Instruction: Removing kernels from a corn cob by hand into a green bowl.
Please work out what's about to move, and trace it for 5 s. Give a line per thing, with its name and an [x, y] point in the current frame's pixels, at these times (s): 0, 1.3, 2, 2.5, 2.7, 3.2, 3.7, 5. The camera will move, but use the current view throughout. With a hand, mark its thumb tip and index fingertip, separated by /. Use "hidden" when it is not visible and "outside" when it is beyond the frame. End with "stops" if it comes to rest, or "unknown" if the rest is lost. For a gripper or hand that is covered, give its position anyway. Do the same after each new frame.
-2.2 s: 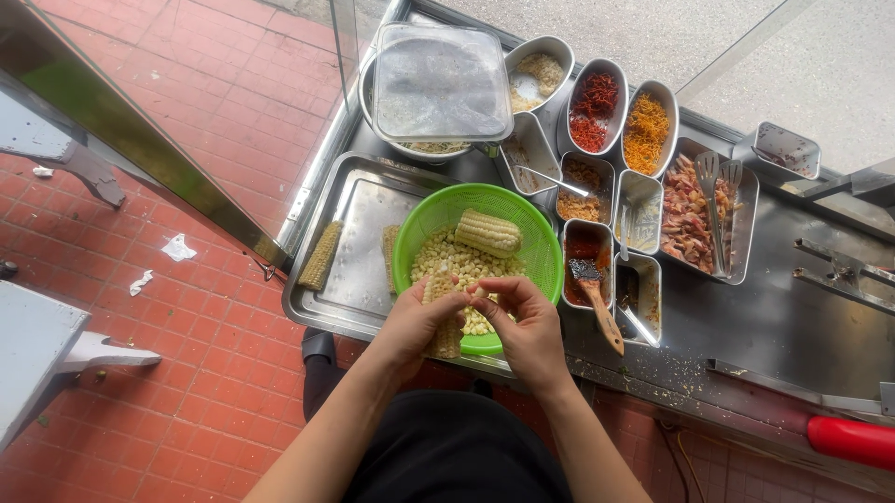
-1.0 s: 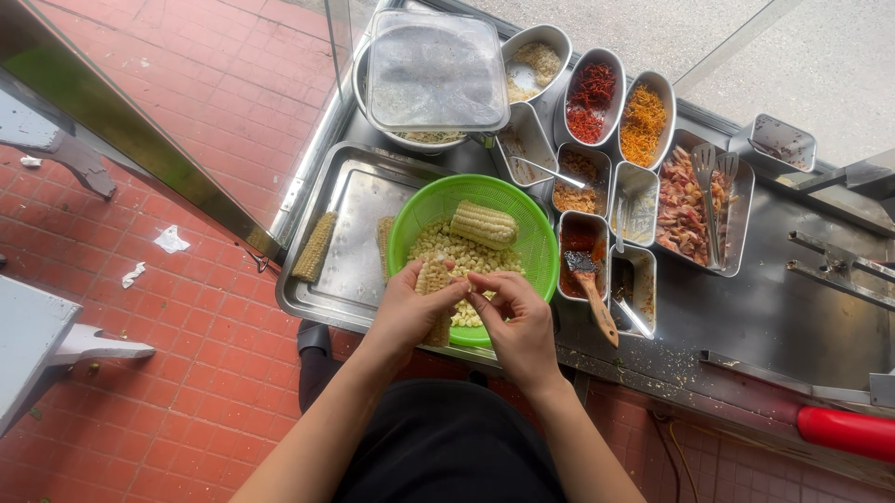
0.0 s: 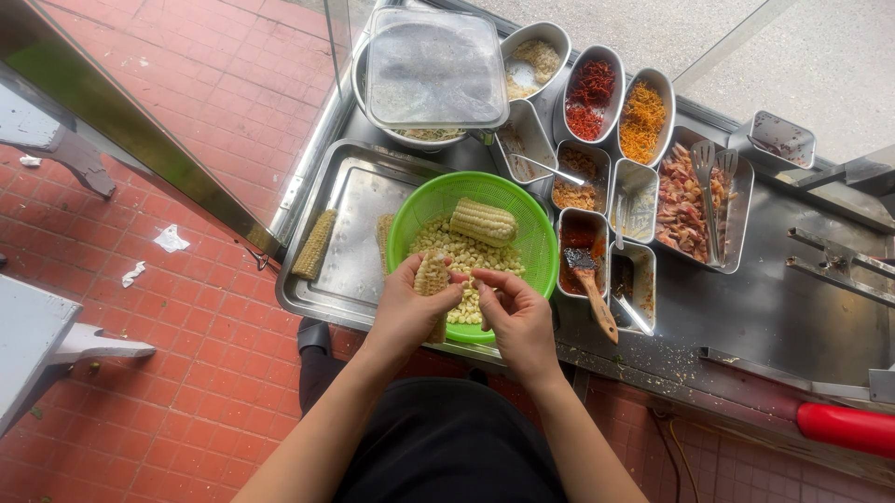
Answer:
partly shelled corn cob: [434, 293] [458, 278] [453, 277] [444, 281] [432, 291] stops
left hand: [460, 285]/[454, 262] [454, 275]/[447, 242] [449, 270]/[448, 240] [435, 264]/[437, 245] [459, 281]/[454, 258] [451, 280]/[442, 256] [454, 278]/[445, 257] [459, 278]/[450, 260]
right hand: [480, 293]/[473, 275] [468, 286]/[462, 266] [473, 280]/[460, 265] [486, 277]/[486, 264] [467, 288]/[468, 270] stops

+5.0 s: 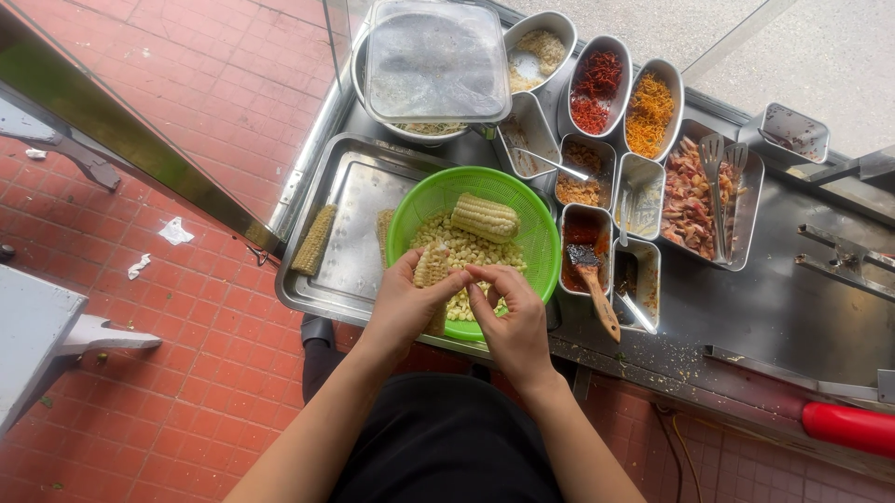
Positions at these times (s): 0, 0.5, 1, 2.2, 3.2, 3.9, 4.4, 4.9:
partly shelled corn cob: [432, 286] [432, 279] [438, 279] [431, 275] [459, 283] [461, 284] [461, 290] [440, 274]
left hand: [462, 274]/[454, 256] [463, 268]/[455, 247] [467, 272]/[459, 259] [458, 265]/[451, 250] [458, 276]/[454, 247] [457, 283]/[447, 250] [463, 291]/[453, 255] [432, 264]/[429, 243]
right hand: [470, 289]/[470, 267] [475, 284]/[475, 265] [475, 285]/[470, 265] [492, 278]/[483, 264] [470, 268]/[459, 256] [485, 257]/[455, 262] [474, 261]/[465, 267] [489, 265]/[480, 252]

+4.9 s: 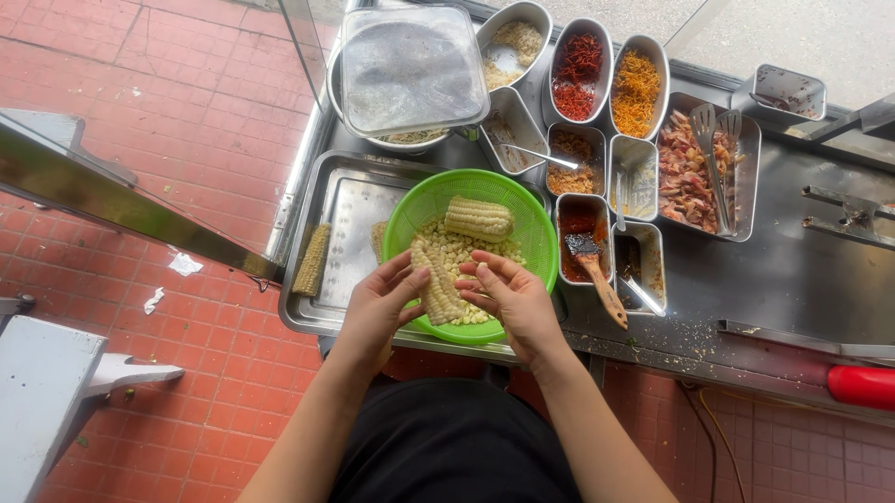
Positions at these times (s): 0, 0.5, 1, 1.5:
partly shelled corn cob: [434, 282] [419, 286] [434, 290] [416, 288]
left hand: [422, 275]/[421, 252] [406, 268]/[424, 254] [467, 295]/[447, 271] [442, 284]/[427, 263]
right hand: [482, 268]/[473, 255] [499, 260]/[475, 257] [498, 266]/[464, 261] [482, 269]/[462, 265]

